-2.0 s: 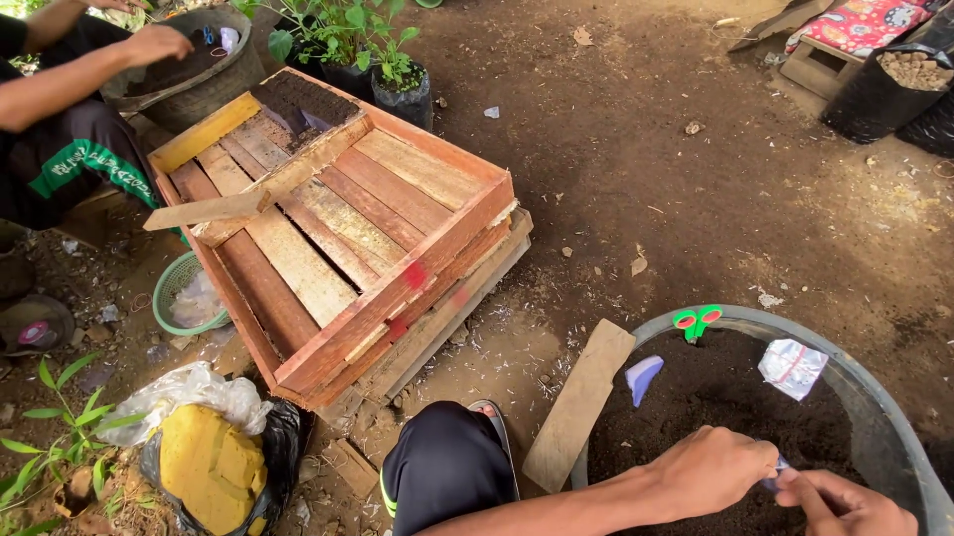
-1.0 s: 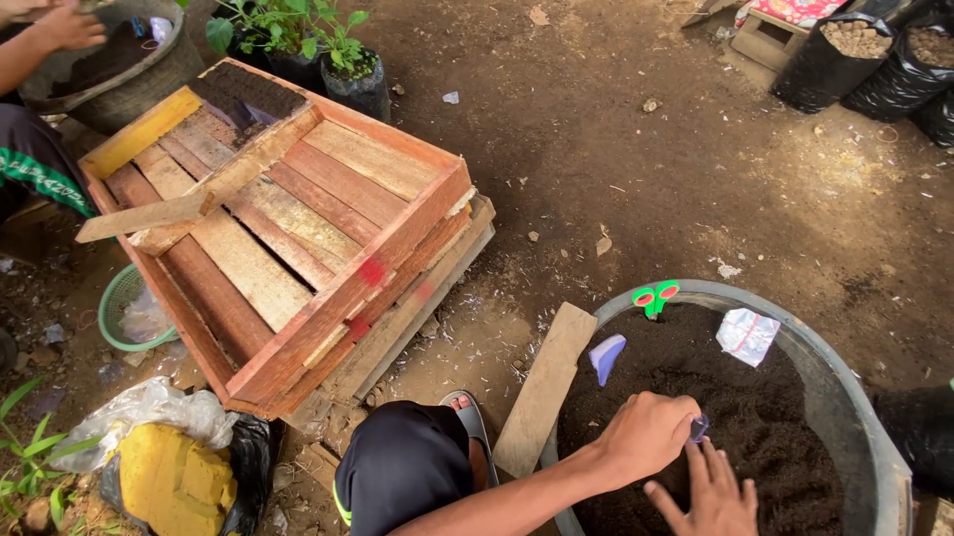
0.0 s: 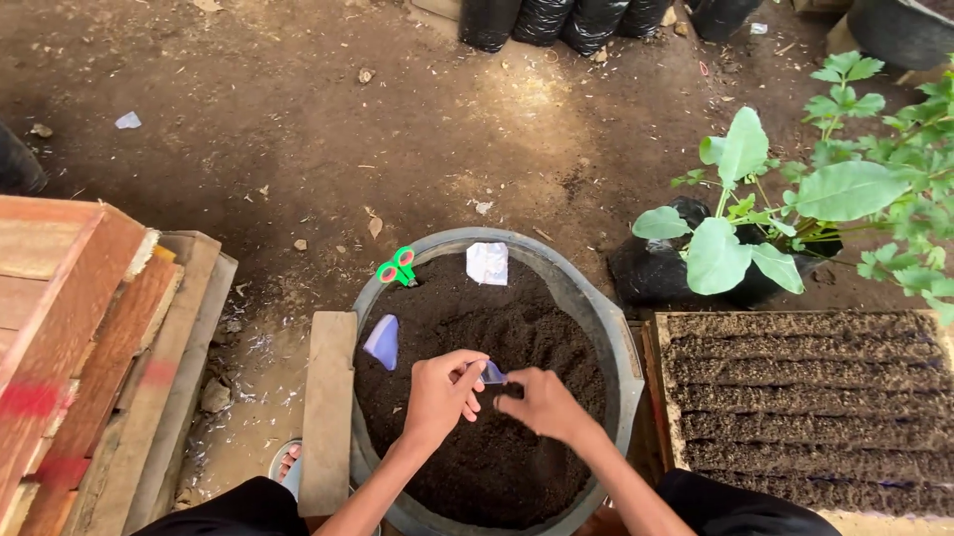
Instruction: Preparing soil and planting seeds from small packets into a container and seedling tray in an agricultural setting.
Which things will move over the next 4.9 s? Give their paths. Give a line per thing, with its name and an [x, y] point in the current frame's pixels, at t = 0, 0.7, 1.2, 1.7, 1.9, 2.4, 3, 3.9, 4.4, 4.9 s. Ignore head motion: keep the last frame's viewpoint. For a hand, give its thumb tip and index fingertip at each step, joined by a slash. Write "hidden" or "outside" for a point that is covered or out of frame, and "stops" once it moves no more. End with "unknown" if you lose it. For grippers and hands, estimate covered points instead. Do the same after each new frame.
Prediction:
small purple plastic seedling bag: [492, 374] [500, 388] [476, 388] [474, 392] [467, 392] [462, 400] [440, 388] [462, 393] [459, 393] [486, 394]
left hand: [483, 364]/[492, 363] [494, 389]/[502, 382] [481, 384]/[486, 364] [460, 386]/[471, 394] [467, 382]/[479, 384] [450, 390]/[462, 381] [430, 378]/[438, 371] [457, 388]/[465, 384] [451, 383]/[457, 370] [499, 416]/[496, 368]
right hand: [497, 403]/[497, 409] [497, 374]/[495, 364] [494, 393]/[489, 385] [486, 401]/[488, 406] [484, 404]/[488, 404] [501, 384]/[493, 378] [458, 436]/[462, 414] [466, 380]/[464, 355] [479, 399]/[472, 389] [488, 372]/[492, 374]

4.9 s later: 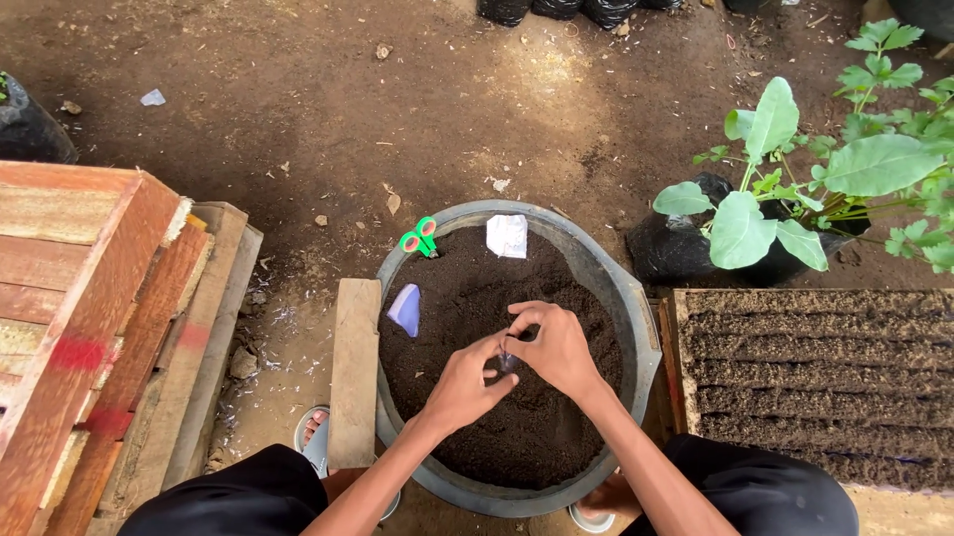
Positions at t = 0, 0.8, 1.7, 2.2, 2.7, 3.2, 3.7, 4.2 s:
small purple plastic seedling bag: [505, 359] [509, 365] [498, 367] [492, 365] [480, 347] [479, 353] stops
left hand: [518, 380]/[516, 335] [529, 383]/[534, 355] [521, 388]/[507, 387] [514, 382]/[510, 380] [496, 363]/[496, 354] [475, 363]/[486, 345] [485, 368]/[485, 339] [487, 365]/[500, 352]
right hand: [507, 338]/[511, 340] [515, 355]/[514, 356] [525, 371]/[525, 372] [521, 367]/[519, 369] [491, 438]/[498, 360] [530, 387]/[523, 372] [509, 340]/[492, 335] [495, 355]/[497, 338]

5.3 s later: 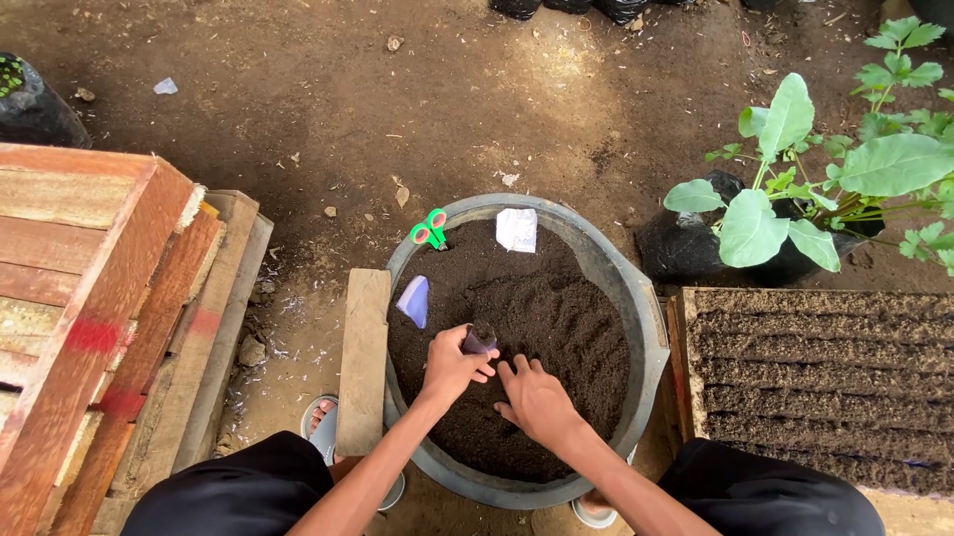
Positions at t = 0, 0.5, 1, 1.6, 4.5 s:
small purple plastic seedling bag: [479, 341] [495, 360] [503, 365] [501, 370] hidden
left hand: [496, 353]/[492, 351] [500, 371]/[499, 349] [499, 370]/[509, 351] [506, 375]/[512, 352] [422, 390]/[428, 354]
right hand: [498, 407]/[507, 368] [523, 350]/[513, 337] [516, 383]/[507, 349] [503, 382]/[500, 365] outside

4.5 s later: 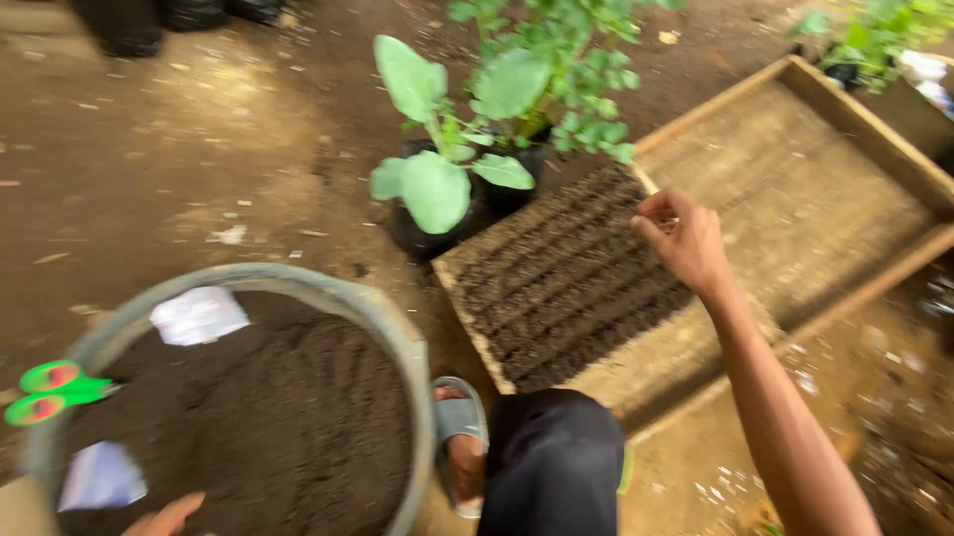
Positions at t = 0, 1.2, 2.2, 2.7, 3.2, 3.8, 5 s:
small purple plastic seedling bag: hidden [18, 521] [163, 466] [186, 449] [199, 461] [166, 448] [185, 478]
flat shiny plastic seedling bag: hidden hidden [36, 472] [106, 439] [102, 450] stops
left hand: outside/[198, 490] outside [156, 461]/[150, 494] [131, 449]/[146, 436] [196, 454]/[195, 467] [174, 466]/[171, 468] [164, 476]/[180, 468]
right hand: [634, 219]/[642, 213] [96, 511]/[116, 501] [161, 466]/[153, 468] [200, 436]/[198, 446] [214, 443]/[231, 447] [194, 457]/[194, 454] outside/[251, 462]

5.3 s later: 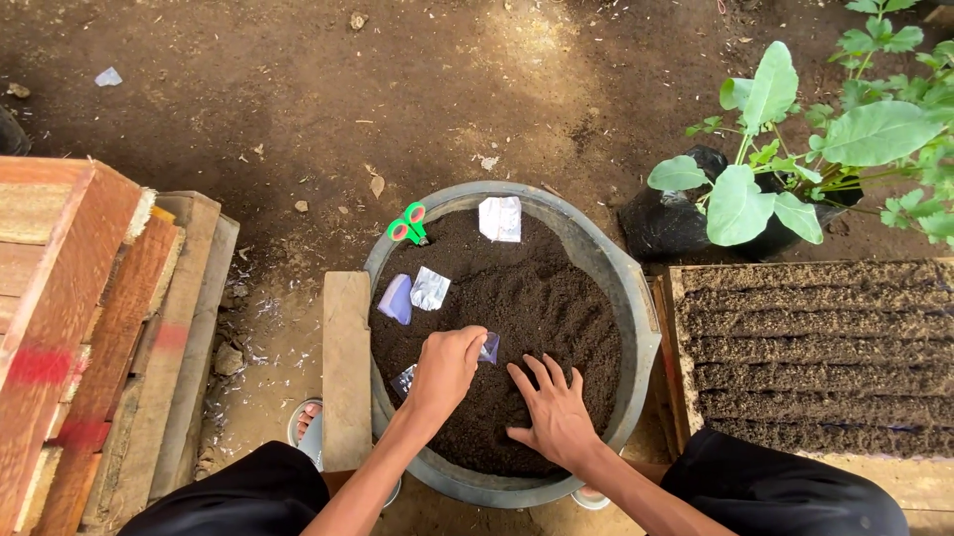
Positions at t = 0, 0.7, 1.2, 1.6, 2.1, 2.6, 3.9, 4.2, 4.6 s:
small purple plastic seedling bag: [487, 347] [509, 357] [506, 349] [506, 349] [502, 344] [498, 349] [502, 349] [489, 342] [475, 337]
left hand: [483, 336]/[473, 352] [482, 354]/[490, 371] [492, 350]/[496, 338] [491, 346]/[493, 334] [487, 344]/[488, 328] [484, 327]/[486, 313] [510, 356]/[515, 340] [505, 352]/[511, 338] [486, 350]/[490, 332]
right hand: [507, 432]/[512, 366] [519, 321]/[522, 332] [509, 335]/[502, 310] [515, 339]/[504, 330] [510, 340]/[494, 331] [510, 346]/[512, 345] [534, 346]/[526, 342] [535, 317]/[515, 302] [478, 391]/[491, 323]

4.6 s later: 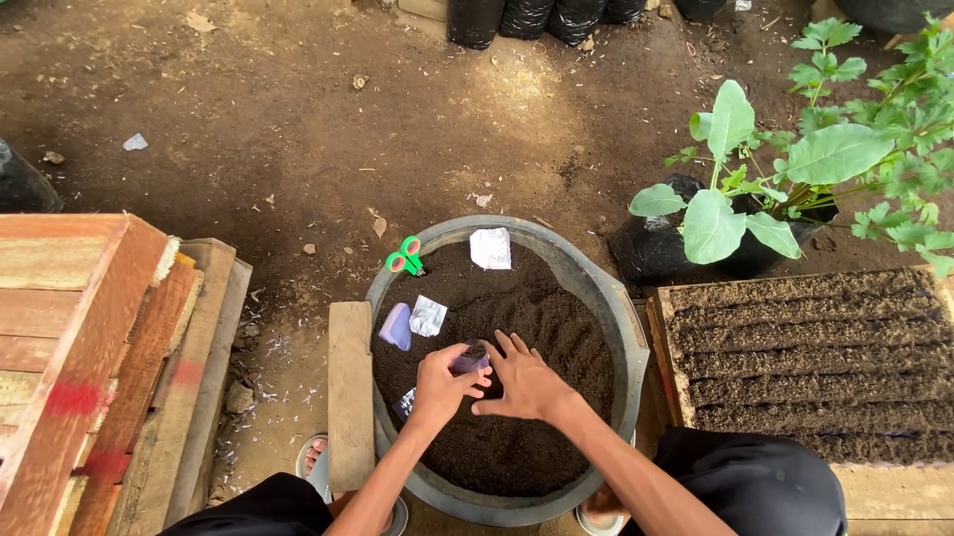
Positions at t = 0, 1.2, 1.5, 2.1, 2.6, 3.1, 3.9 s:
small purple plastic seedling bag: [470, 360] [491, 376] [491, 375] [481, 372] [483, 382] [495, 382] [499, 378]
left hand: [481, 372]/[484, 355] [497, 384]/[498, 360] [498, 386]/[499, 374] [490, 381]/[481, 385] [490, 392]/[484, 366] [495, 392]/[494, 365] [502, 410]/[502, 379]
right hand: [475, 413]/[486, 347] [518, 367]/[495, 359] [516, 361]/[494, 359] [513, 441]/[519, 374] [527, 365]/[515, 355] [513, 403]/[495, 364] [511, 383]/[501, 359]

